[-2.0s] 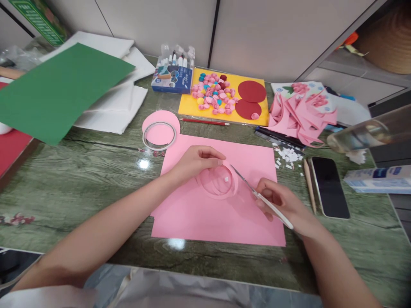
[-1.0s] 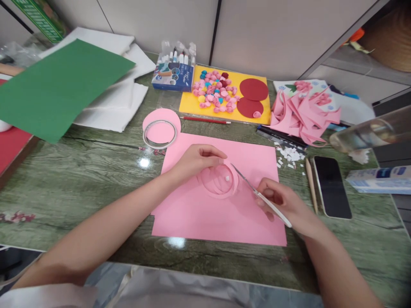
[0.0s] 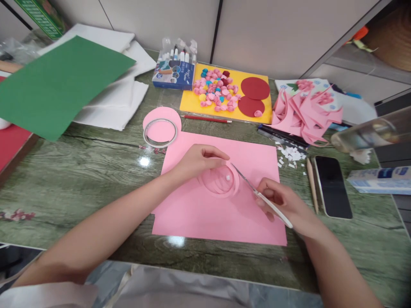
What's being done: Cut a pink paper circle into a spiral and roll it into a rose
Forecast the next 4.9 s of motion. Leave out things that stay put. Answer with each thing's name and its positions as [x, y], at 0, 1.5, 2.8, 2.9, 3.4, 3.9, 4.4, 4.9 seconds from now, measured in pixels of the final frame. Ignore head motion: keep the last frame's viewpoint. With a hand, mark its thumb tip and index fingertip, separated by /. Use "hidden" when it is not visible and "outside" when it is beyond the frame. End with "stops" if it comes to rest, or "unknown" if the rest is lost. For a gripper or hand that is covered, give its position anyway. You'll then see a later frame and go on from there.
white-handled scissors: [261, 196] [260, 197] [261, 197] [261, 197] [260, 197] [304, 175] [312, 177] [274, 168]
right hand: [254, 202]/[264, 203] [253, 203]/[264, 204] [254, 203]/[264, 204] [254, 203]/[264, 204] [252, 202]/[263, 204] [294, 179]/[309, 185] [303, 180]/[319, 183] [276, 176]/[276, 168]

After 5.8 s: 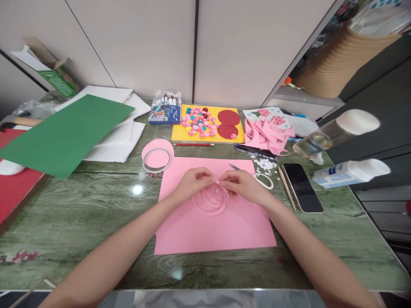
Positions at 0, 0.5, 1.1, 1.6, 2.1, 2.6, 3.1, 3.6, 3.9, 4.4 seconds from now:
pink paper spiral: [211, 197] [216, 196] [218, 199] stops
left hand: [216, 179]/[216, 181] [214, 177]/[216, 186] [221, 185]/[222, 188] [216, 177]/[218, 184] stops
right hand: [221, 182]/[221, 187] [227, 177]/[226, 179] [222, 186]/[220, 185] [226, 180]/[220, 178] stops

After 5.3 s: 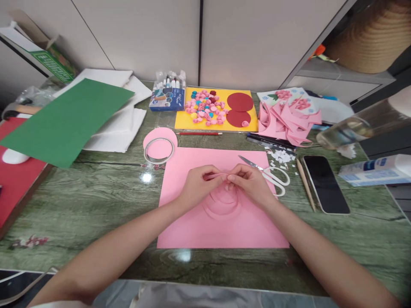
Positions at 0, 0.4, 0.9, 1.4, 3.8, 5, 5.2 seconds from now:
pink paper spiral: [223, 198] [225, 198] [227, 199] [227, 198] [231, 192] stops
left hand: [226, 176]/[224, 180] [225, 178]/[228, 177] [224, 182]/[233, 180] [227, 189]/[235, 184] [224, 170]/[225, 174] [232, 183]/[230, 172] [234, 187]/[233, 175]
right hand: [227, 177]/[230, 179] [227, 178]/[234, 179] [227, 183]/[236, 180] [228, 189]/[241, 181] unknown

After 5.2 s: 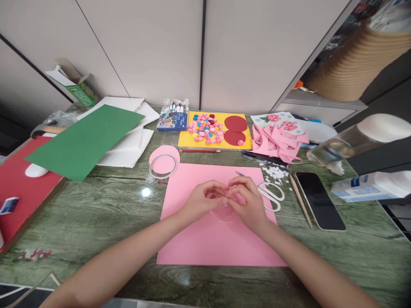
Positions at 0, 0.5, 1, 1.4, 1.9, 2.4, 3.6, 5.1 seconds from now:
right hand: [226, 196]/[228, 198] [226, 197]/[227, 198] [229, 197]/[224, 193] [230, 195]/[222, 192] [226, 197]/[230, 201] stops

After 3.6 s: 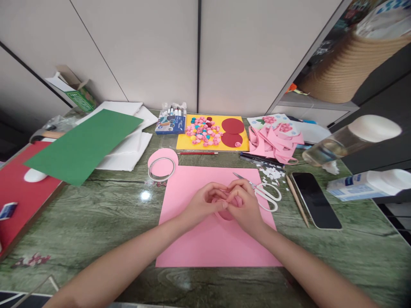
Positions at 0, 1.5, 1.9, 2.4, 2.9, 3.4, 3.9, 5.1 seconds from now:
left hand: [231, 204]/[228, 191] [230, 204]/[227, 191] [225, 199]/[223, 186] [224, 197]/[222, 185] [229, 203]/[226, 191] [223, 196]/[220, 182] [227, 199]/[222, 186] [224, 197]/[221, 185]
right hand: [223, 198]/[229, 204] [223, 199]/[228, 203] [224, 197]/[224, 198] [226, 195]/[218, 191] [223, 198]/[227, 203] [225, 197]/[222, 194] [226, 195]/[222, 194] [226, 197]/[216, 192]

